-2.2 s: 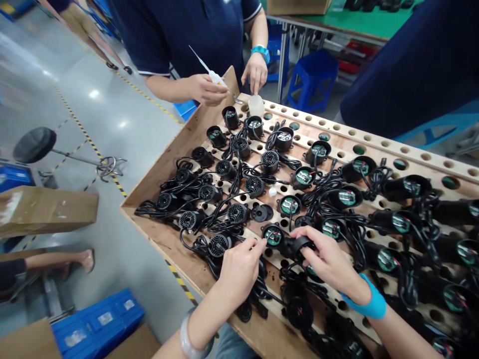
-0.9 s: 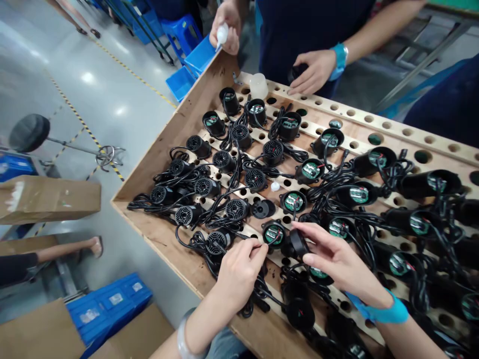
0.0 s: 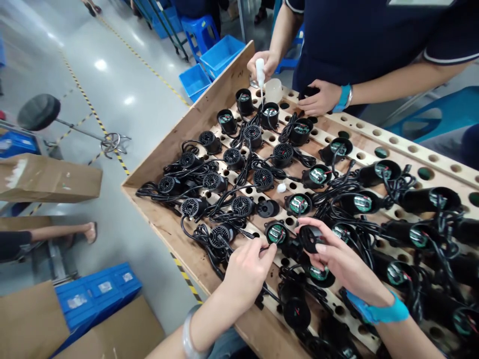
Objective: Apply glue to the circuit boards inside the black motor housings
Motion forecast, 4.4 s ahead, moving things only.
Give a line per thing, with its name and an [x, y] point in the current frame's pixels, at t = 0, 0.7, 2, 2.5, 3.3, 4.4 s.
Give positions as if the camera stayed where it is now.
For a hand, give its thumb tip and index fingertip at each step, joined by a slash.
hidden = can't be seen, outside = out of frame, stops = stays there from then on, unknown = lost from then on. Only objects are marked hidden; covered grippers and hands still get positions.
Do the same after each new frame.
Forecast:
black round vented cap: [310, 238] [291, 236] [280, 238] [279, 236] [280, 239] [276, 238]
left hand: [267, 250]/[273, 246] [269, 253]/[274, 250] [265, 252]/[267, 261] [267, 253]/[270, 263] [274, 277]/[275, 258] [280, 275]/[279, 260]
right hand: [315, 238]/[301, 222] [293, 248]/[283, 222] [293, 238]/[270, 234] [295, 236]/[270, 231] [294, 234]/[268, 233] [291, 230]/[266, 231]

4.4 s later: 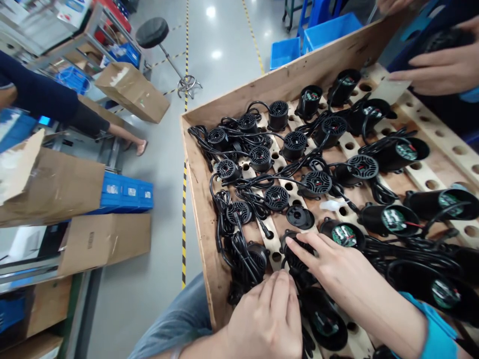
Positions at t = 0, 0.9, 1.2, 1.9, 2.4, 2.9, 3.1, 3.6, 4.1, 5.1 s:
left hand: [290, 299]/[293, 280] [282, 263]/[285, 262] [290, 254]/[290, 242] [287, 252]/[296, 240] [301, 243]/[296, 240] [300, 244]/[297, 241] [301, 246]/[297, 240] [309, 250]/[298, 240] [313, 247]/[301, 242] [299, 241]/[301, 243]
right hand: [321, 258]/[289, 239] [316, 285]/[291, 249] [318, 279]/[294, 246] [312, 268]/[315, 244] [302, 258]/[310, 256] [301, 257]/[309, 255] [300, 258]/[310, 257] [301, 256]/[309, 254] [301, 253]/[305, 251] [304, 252]/[309, 256]

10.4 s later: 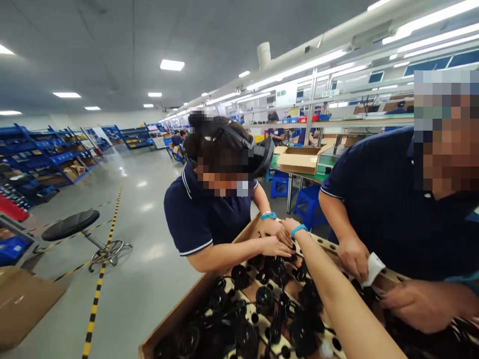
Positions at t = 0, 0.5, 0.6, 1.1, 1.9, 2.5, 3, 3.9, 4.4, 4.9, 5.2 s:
left hand: [298, 240]/[300, 245] outside outside outside outside outside outside outside outside outside outside
right hand: [279, 225]/[280, 220] outside outside outside outside outside outside outside outside outside outside

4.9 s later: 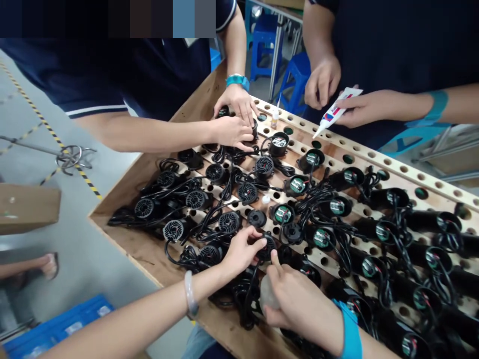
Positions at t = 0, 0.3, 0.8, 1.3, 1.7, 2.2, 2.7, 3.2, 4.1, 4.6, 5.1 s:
translucent plastic bottle: [271, 293] [269, 290] [274, 279] [277, 282] [274, 284] [279, 281] [281, 247] [287, 247] [427, 183] [405, 173] [411, 176]
left hand: [266, 240]/[261, 240] [265, 240]/[261, 241] [263, 239]/[265, 236] [262, 238]/[265, 237] [263, 236]/[264, 240] [263, 247]/[265, 235] [264, 249]/[265, 237] [263, 249]/[265, 237] [273, 257]/[266, 236] [241, 256]/[240, 241] [253, 227]/[260, 212]
right hand: [272, 304]/[271, 281] [273, 305]/[270, 283] [277, 281]/[265, 266] [280, 282]/[266, 261] [275, 281]/[264, 262] [282, 283]/[268, 265] [275, 257]/[261, 237] [280, 258]/[267, 237] [462, 183]/[477, 178] [418, 161]/[420, 174] [416, 173]/[464, 181]

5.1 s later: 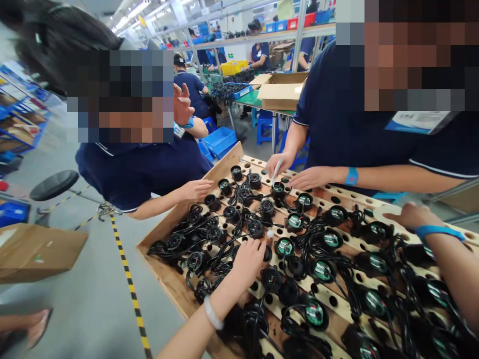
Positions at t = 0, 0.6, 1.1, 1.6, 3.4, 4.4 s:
small glue tube with nozzle: [270, 234] [269, 231] [342, 302] outside [338, 296] [332, 293]
left hand: [261, 258]/[266, 244] [242, 265]/[247, 249] [284, 311]/[290, 310] [295, 318]/[299, 301] unknown
right hand: [382, 208]/[414, 211] [266, 237]/[266, 232] [340, 296]/[338, 299] outside [331, 299]/[331, 297] [324, 295]/[327, 295]

